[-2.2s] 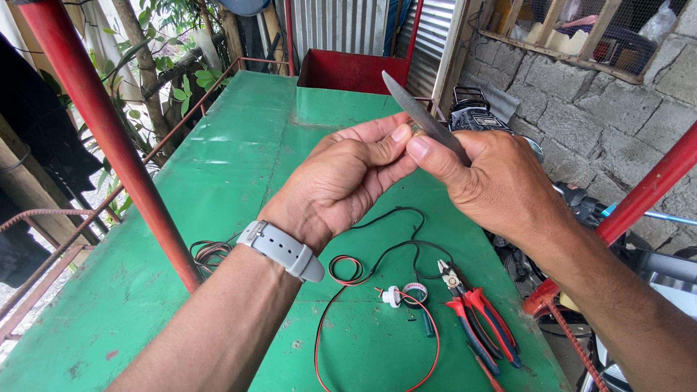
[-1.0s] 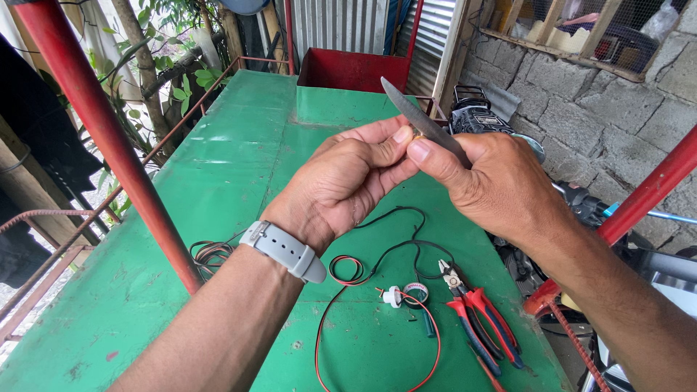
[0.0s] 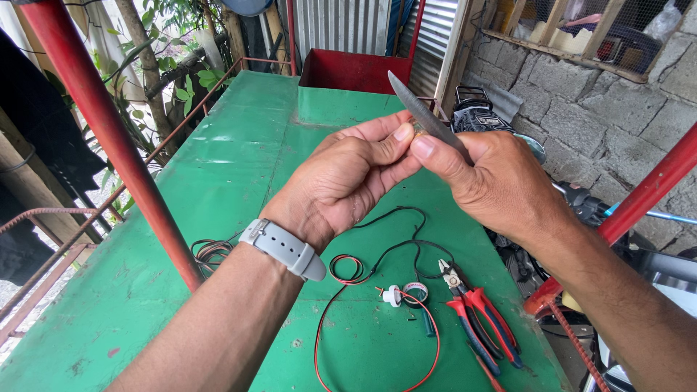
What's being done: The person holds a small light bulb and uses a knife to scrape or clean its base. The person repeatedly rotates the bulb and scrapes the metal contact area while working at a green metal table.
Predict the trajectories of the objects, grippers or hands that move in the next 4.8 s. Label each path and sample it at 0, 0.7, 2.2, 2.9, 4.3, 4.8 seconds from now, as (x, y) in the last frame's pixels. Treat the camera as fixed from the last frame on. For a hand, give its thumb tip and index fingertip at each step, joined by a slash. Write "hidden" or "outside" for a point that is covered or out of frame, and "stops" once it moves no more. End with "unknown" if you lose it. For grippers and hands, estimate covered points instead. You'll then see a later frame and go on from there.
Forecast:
left hand: (400, 129)/(420, 117) (402, 124)/(429, 115) (403, 129)/(423, 128) (406, 133)/(421, 133) (406, 124)/(426, 123) (409, 132)/(427, 130)
right hand: (423, 148)/(444, 182) (428, 151)/(437, 183) (421, 153)/(442, 183) (422, 157)/(452, 185) (435, 152)/(466, 190) (430, 156)/(462, 187)

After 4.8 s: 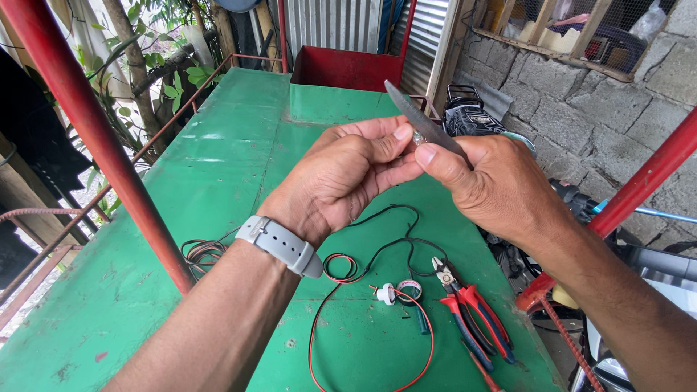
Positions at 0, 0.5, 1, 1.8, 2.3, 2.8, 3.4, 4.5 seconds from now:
steel knife: (438, 135) (432, 140) (437, 133) (427, 143) (432, 139) (431, 138) (426, 148) (425, 151)
small light bulb: (416, 137) (411, 141) (415, 136) (408, 145) (407, 140) (408, 140) (407, 151) (407, 152)
left hand: (402, 129)/(421, 127) (396, 129)/(413, 133) (396, 127)/(415, 130) (393, 127)/(409, 136) (389, 120)/(406, 133) (394, 120)/(408, 134) (396, 133)/(408, 140) (394, 139)/(407, 147)
right hand: (423, 154)/(456, 185) (419, 158)/(442, 185) (415, 153)/(427, 179) (410, 161)/(435, 186) (418, 154)/(440, 188) (420, 155)/(440, 188) (413, 164)/(436, 185) (413, 164)/(436, 190)

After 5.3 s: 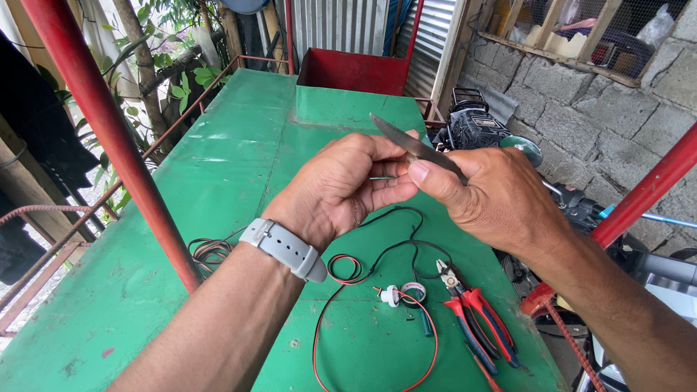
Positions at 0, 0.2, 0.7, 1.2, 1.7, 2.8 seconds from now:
steel knife: (429, 156) (434, 155) (431, 158) (428, 166) (428, 164) (458, 159)
left hand: (399, 144)/(413, 149) (400, 144)/(414, 153) (402, 146)/(415, 155) (403, 152)/(421, 148) (405, 153)/(421, 147) (405, 131)/(415, 145)
right hand: (418, 172)/(449, 200) (421, 167)/(451, 199) (419, 173)/(453, 202) (417, 183)/(451, 208) (416, 179)/(447, 204) (430, 147)/(437, 179)

